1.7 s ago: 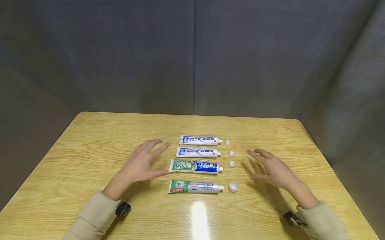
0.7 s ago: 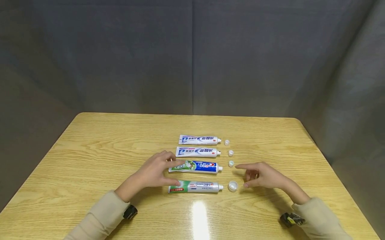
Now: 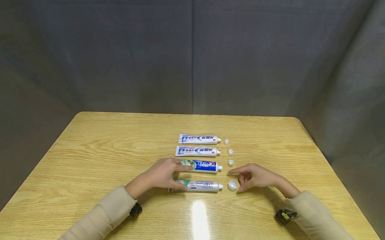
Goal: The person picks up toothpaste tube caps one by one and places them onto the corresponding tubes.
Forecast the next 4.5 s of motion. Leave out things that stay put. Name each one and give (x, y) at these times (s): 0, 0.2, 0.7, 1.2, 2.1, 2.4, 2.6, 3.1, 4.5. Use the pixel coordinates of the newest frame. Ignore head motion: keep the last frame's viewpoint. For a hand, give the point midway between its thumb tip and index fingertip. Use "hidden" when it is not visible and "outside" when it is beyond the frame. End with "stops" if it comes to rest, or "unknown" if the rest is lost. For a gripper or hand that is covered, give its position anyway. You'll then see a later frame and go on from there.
green and silver toothpaste tube: (195, 186) (195, 186) (195, 186) (195, 186) (195, 185) (195, 184) (196, 183) (198, 179) (203, 170)
large white cap: (232, 185) (232, 185) (232, 185) (232, 185) (234, 180) (235, 179) (235, 178) (235, 175) (234, 166)
left hand: (192, 176) (193, 178) (191, 183) (189, 187) (187, 185) (188, 183) (190, 182) (192, 178) (197, 171)
right hand: (232, 177) (231, 179) (230, 181) (230, 183) (231, 179) (231, 178) (232, 177) (232, 172) (230, 165)

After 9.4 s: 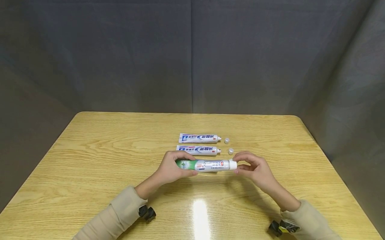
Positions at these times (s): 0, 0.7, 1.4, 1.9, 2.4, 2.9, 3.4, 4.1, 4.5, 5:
green and silver toothpaste tube: (203, 165) (203, 165) (203, 166) (204, 166) (203, 165) (203, 166) (204, 166) (202, 170) (201, 173) (200, 176)
large white cap: (233, 165) (233, 165) (233, 165) (233, 165) (234, 165) (234, 164) (234, 165) (232, 170) (231, 174) (230, 177)
left hand: (198, 165) (197, 165) (197, 164) (198, 165) (198, 165) (198, 165) (199, 165) (197, 169) (194, 171) (191, 174)
right hand: (232, 164) (232, 160) (231, 162) (232, 159) (231, 163) (231, 162) (231, 163) (231, 168) (229, 172) (228, 175)

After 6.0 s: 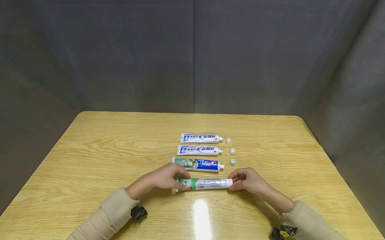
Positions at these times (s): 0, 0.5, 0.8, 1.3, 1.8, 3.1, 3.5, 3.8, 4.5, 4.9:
left hand: (189, 181) (187, 173) (188, 161) (189, 158) (190, 160) (193, 162) (193, 160) (192, 158) stops
right hand: (228, 181) (230, 178) (232, 168) (235, 161) (233, 160) (231, 160) (232, 159) (232, 158) stops

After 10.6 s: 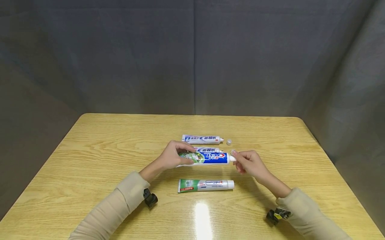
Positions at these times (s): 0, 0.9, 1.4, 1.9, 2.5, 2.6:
blue and green toothpaste tube: (205, 158) (204, 158) (202, 163) (201, 167) stops
small white cap: (232, 159) (232, 158) (230, 162) (228, 167) stops
left hand: (196, 155) (196, 156) (196, 160) (196, 164) (195, 158) (194, 153)
right hand: (233, 157) (230, 158) (229, 161) (229, 166) (231, 165) (232, 162)

